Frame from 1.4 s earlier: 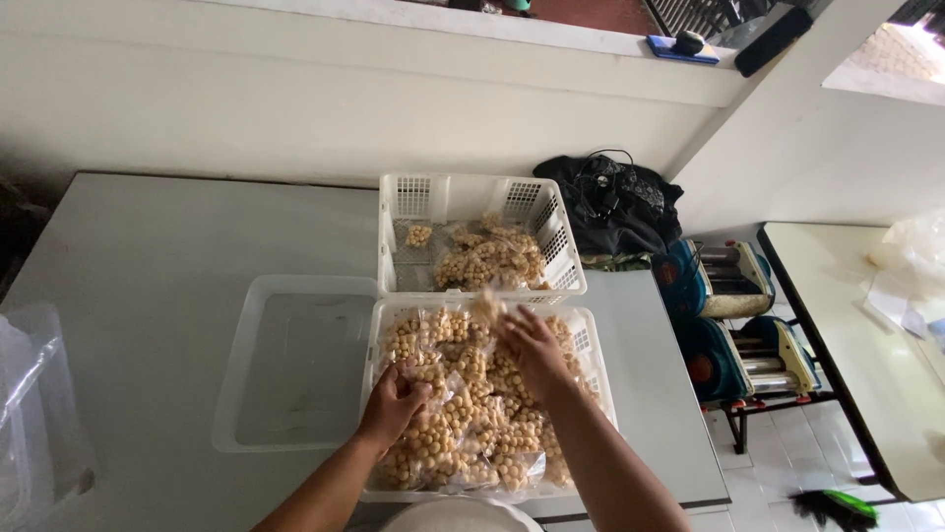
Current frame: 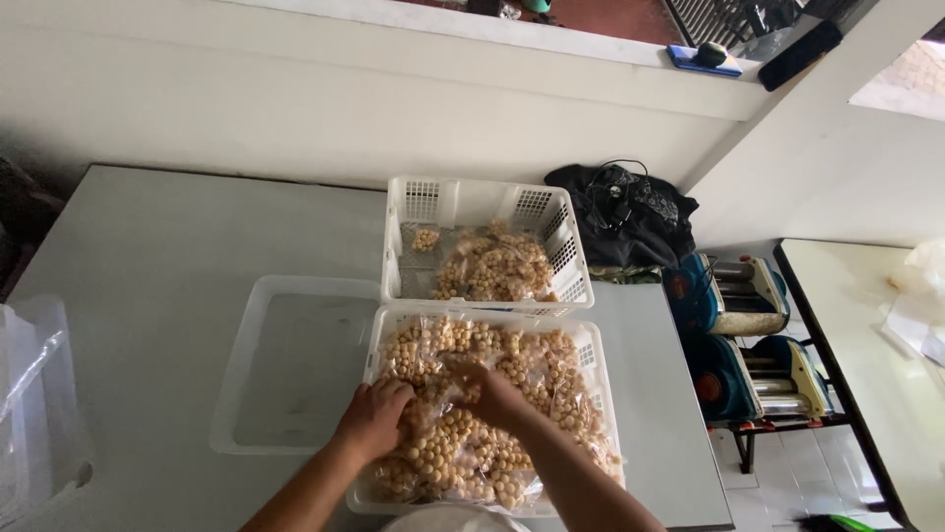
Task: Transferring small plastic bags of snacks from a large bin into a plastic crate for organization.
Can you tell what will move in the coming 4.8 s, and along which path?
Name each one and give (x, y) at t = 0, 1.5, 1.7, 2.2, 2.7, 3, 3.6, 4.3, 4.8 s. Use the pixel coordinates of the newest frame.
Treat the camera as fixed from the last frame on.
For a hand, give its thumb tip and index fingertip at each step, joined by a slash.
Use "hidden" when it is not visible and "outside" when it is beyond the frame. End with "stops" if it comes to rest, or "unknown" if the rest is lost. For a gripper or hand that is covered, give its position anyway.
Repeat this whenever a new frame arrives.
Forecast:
small clear bag of round snacks: hidden (434, 429) (433, 435) (489, 267) hidden hidden hidden hidden hidden
small clear bag of round snacks: hidden hidden hidden hidden (508, 429) (520, 287) hidden hidden hidden
small clear bag of round snacks: hidden hidden hidden hidden hidden (426, 437) (461, 348) hidden hidden
left hand: (399, 425)/(406, 407) (432, 431)/(430, 414) (426, 433)/(427, 428) (464, 290)/(459, 291) (436, 445)/(447, 421) (437, 459)/(434, 413) (472, 344)/(454, 346) (384, 424)/(372, 396) (394, 423)/(387, 406)
right hand: (454, 394)/(448, 376) (503, 449)/(509, 435) (506, 452)/(509, 443) (508, 454)/(509, 444) (504, 427)/(505, 418) (544, 334)/(549, 316) (492, 413)/(493, 422) (486, 355)/(484, 368) (511, 335)/(514, 330)

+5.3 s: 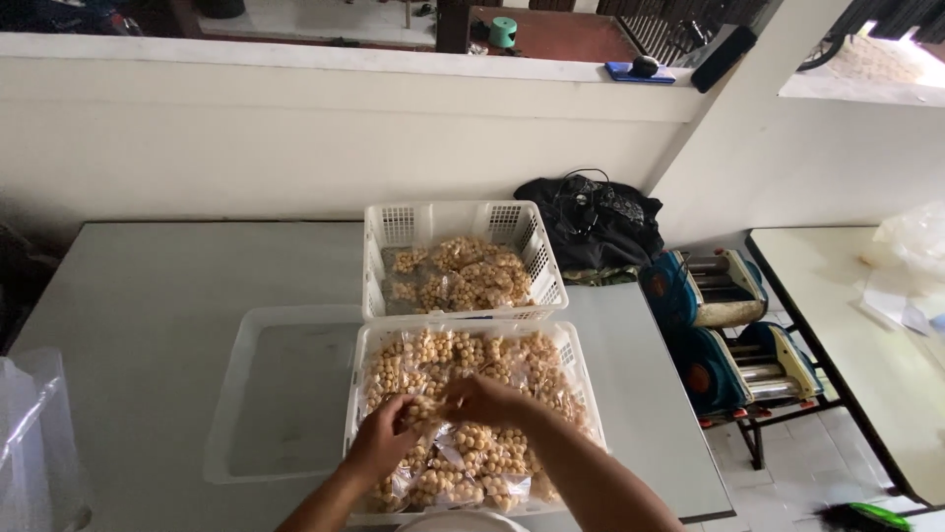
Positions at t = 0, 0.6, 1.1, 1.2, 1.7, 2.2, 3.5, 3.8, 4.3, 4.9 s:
small clear bag of round snacks: hidden (447, 441) (494, 359) (516, 293) hidden hidden hidden hidden hidden hidden
small clear bag of round snacks: hidden hidden hidden hidden hidden hidden (492, 452) (505, 430) hidden hidden
left hand: (427, 423)/(423, 409) (456, 448)/(444, 452) (479, 343)/(477, 362) (482, 308)/(465, 311) (528, 468)/(523, 424) (506, 421)/(501, 423) (497, 459)/(495, 434) (501, 415)/(503, 403) (561, 435)/(547, 408) (531, 475)/(525, 459)
right hand: (449, 405)/(449, 408) (514, 355)/(513, 348) (536, 412)/(521, 389) (537, 408)/(528, 393) (541, 398)/(542, 398) (543, 374)/(528, 351) (540, 312)/(545, 292) (548, 408)/(542, 408) (551, 376)/(552, 386) (540, 323)/(543, 330)

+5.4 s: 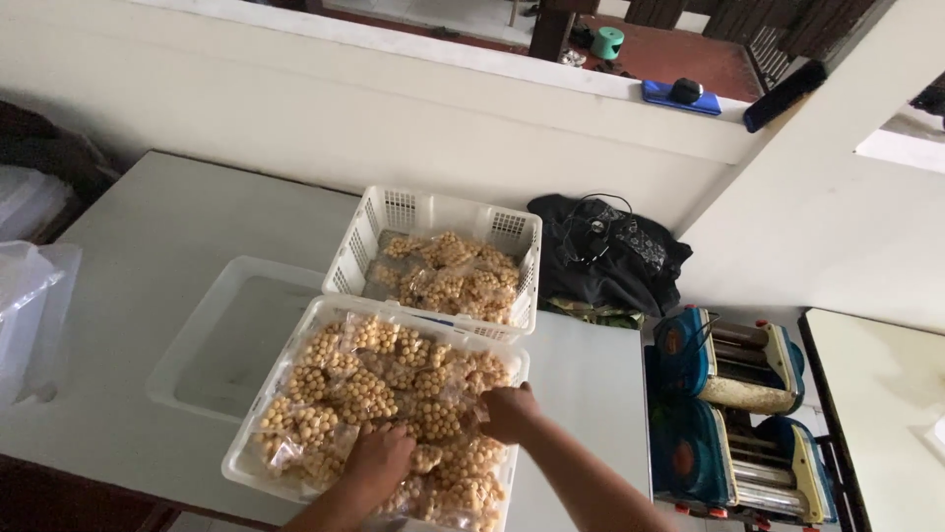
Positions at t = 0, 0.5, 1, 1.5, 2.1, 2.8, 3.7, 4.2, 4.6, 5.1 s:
small clear bag of round snacks: (418, 457) (446, 273) hidden hidden hidden hidden hidden hidden hidden hidden
small clear bag of round snacks: hidden (481, 416) (479, 311) hidden hidden hidden hidden hidden hidden hidden
small clear bag of round snacks: hidden hidden (383, 442) (386, 374) hidden hidden hidden hidden hidden hidden
left hand: (404, 453)/(401, 464) (415, 337)/(406, 323) (369, 457)/(385, 425) (382, 388)/(373, 356) (325, 440)/(339, 415) (312, 423)/(320, 404) (308, 412)/(318, 385) (322, 384)/(341, 345) (326, 372)/(334, 358) (333, 364)/(356, 334)
right hand: (478, 425)/(482, 406) (491, 410)/(491, 409) (501, 341)/(502, 331) (475, 445)/(477, 438) (482, 470)/(491, 463) (398, 416)/(403, 435) (380, 351)/(384, 345) (353, 341)/(380, 314) (372, 371)/(373, 368) (389, 405)/(393, 410)

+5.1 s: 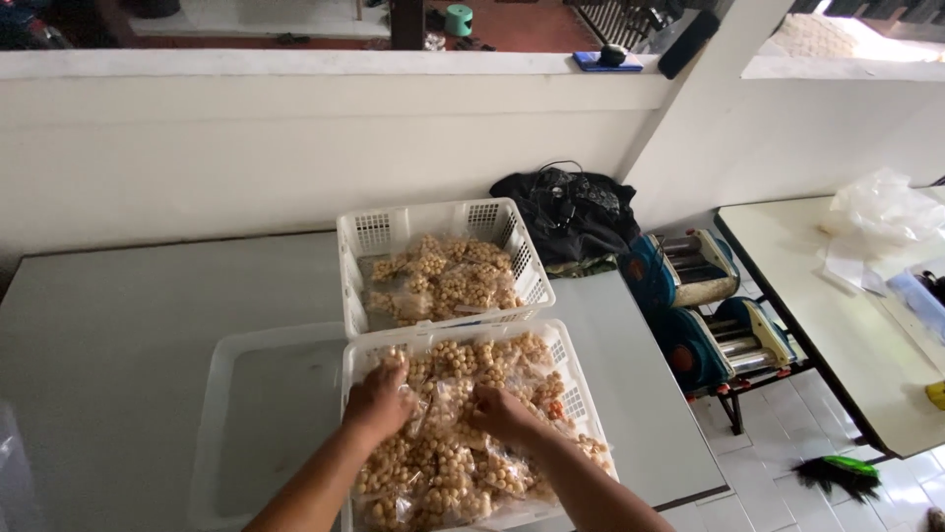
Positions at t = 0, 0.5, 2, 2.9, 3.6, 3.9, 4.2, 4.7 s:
small clear bag of round snacks: (470, 412) (448, 358) hidden hidden hidden hidden hidden hidden
small clear bag of round snacks: hidden hidden hidden hidden (500, 393) (452, 299) hidden hidden
small clear bag of round snacks: hidden hidden hidden hidden hidden (421, 424) (417, 398) hidden
left hand: (406, 397)/(412, 361) (409, 426)/(406, 415) (387, 426)/(390, 383) (402, 424)/(406, 398) (425, 460)/(427, 422) (410, 441)/(412, 434) (415, 407)/(410, 415) (440, 443)/(433, 407)
right hand: (468, 413)/(475, 414) (451, 343)/(449, 339) (408, 363)/(412, 351) (461, 363)/(457, 342) (497, 383)/(492, 376) (497, 320)/(496, 308) (479, 370)/(479, 349) (486, 367)/(484, 371)

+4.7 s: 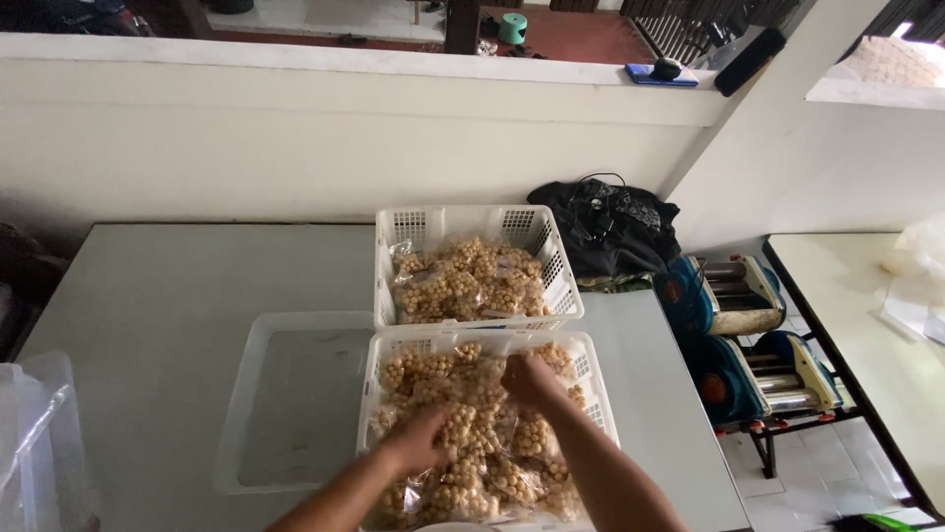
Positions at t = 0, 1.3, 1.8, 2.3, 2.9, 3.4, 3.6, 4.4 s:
small clear bag of round snacks: hidden (516, 408) (509, 344) hidden hidden hidden hidden hidden
small clear bag of round snacks: hidden hidden (454, 448) (444, 365) hidden hidden hidden hidden
small clear bag of round snacks: hidden hidden hidden (536, 414) (531, 322) hidden hidden hidden
small clear bag of round snacks: hidden hidden hidden hidden (442, 442) (462, 323) hidden hidden
left hand: (456, 445)/(452, 408) (456, 370)/(440, 336) (454, 456)/(453, 449) (451, 367)/(448, 373) (443, 458)/(438, 435) (450, 338)/(438, 346) (470, 391)/(459, 370) (484, 393)/(475, 415)
right hand: (508, 375)/(506, 379) (505, 418)/(510, 376) (513, 349)/(520, 342) (530, 423)/(530, 392) (558, 335)/(551, 337) (525, 463)/(523, 433) (531, 454)/(521, 431) (539, 460)/(524, 429)

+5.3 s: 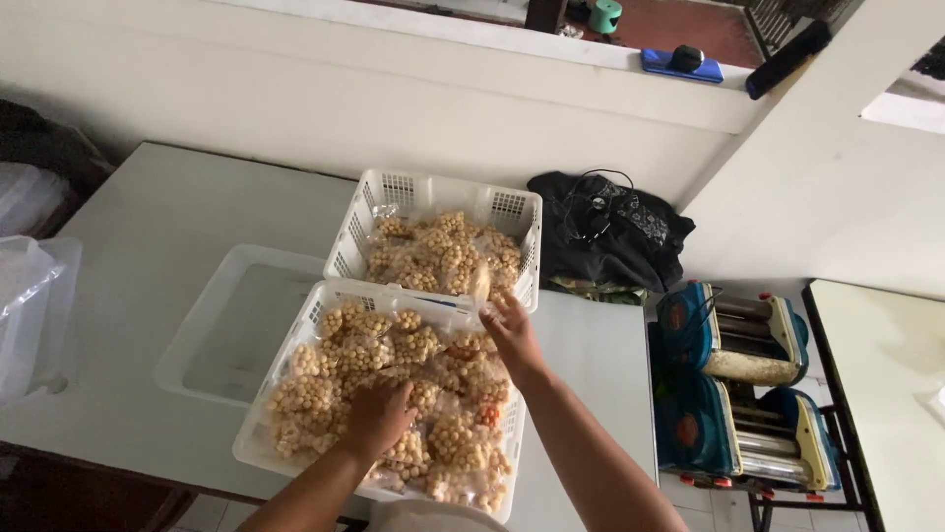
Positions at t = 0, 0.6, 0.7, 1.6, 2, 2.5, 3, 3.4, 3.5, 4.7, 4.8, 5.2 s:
small clear bag of round snacks: (418, 396) (429, 367) (438, 312) hidden hidden hidden hidden hidden hidden hidden hidden hidden
small clear bag of round snacks: hidden hidden hidden (455, 452) (453, 357) (448, 293) hidden hidden hidden hidden hidden hidden
small clear bag of round snacks: hidden hidden hidden hidden hidden (455, 397) (466, 354) (460, 378) (463, 379) hidden hidden hidden
small clear bag of round snacks: hidden hidden hidden hidden hidden hidden hidden hidden hidden (413, 421) (414, 422) (450, 357)
small clear bag of round snacks: hidden hidden hidden hidden hidden hidden hidden hidden hidden (367, 412) (364, 410) (356, 429)
left hand: (415, 411)/(408, 388) (425, 368)/(418, 388) (427, 316)/(434, 335) (465, 472)/(461, 462) (441, 359)/(433, 375) (431, 297)/(436, 299) (459, 368)/(436, 344) (441, 392)/(428, 396) (433, 391)/(422, 395) (367, 437)/(370, 430) (364, 435)/(367, 422) (346, 425)/(356, 414)
right hand: (482, 319)/(490, 299) (473, 415)/(460, 405) (469, 414)/(464, 406) (462, 402)/(455, 384) (453, 412)/(457, 399) (456, 415)/(457, 393) (483, 356)/(483, 347) (477, 377)/(479, 372) (482, 372)/(482, 368) (420, 421)/(414, 408) (402, 431)/(410, 417) (449, 360)/(453, 350)

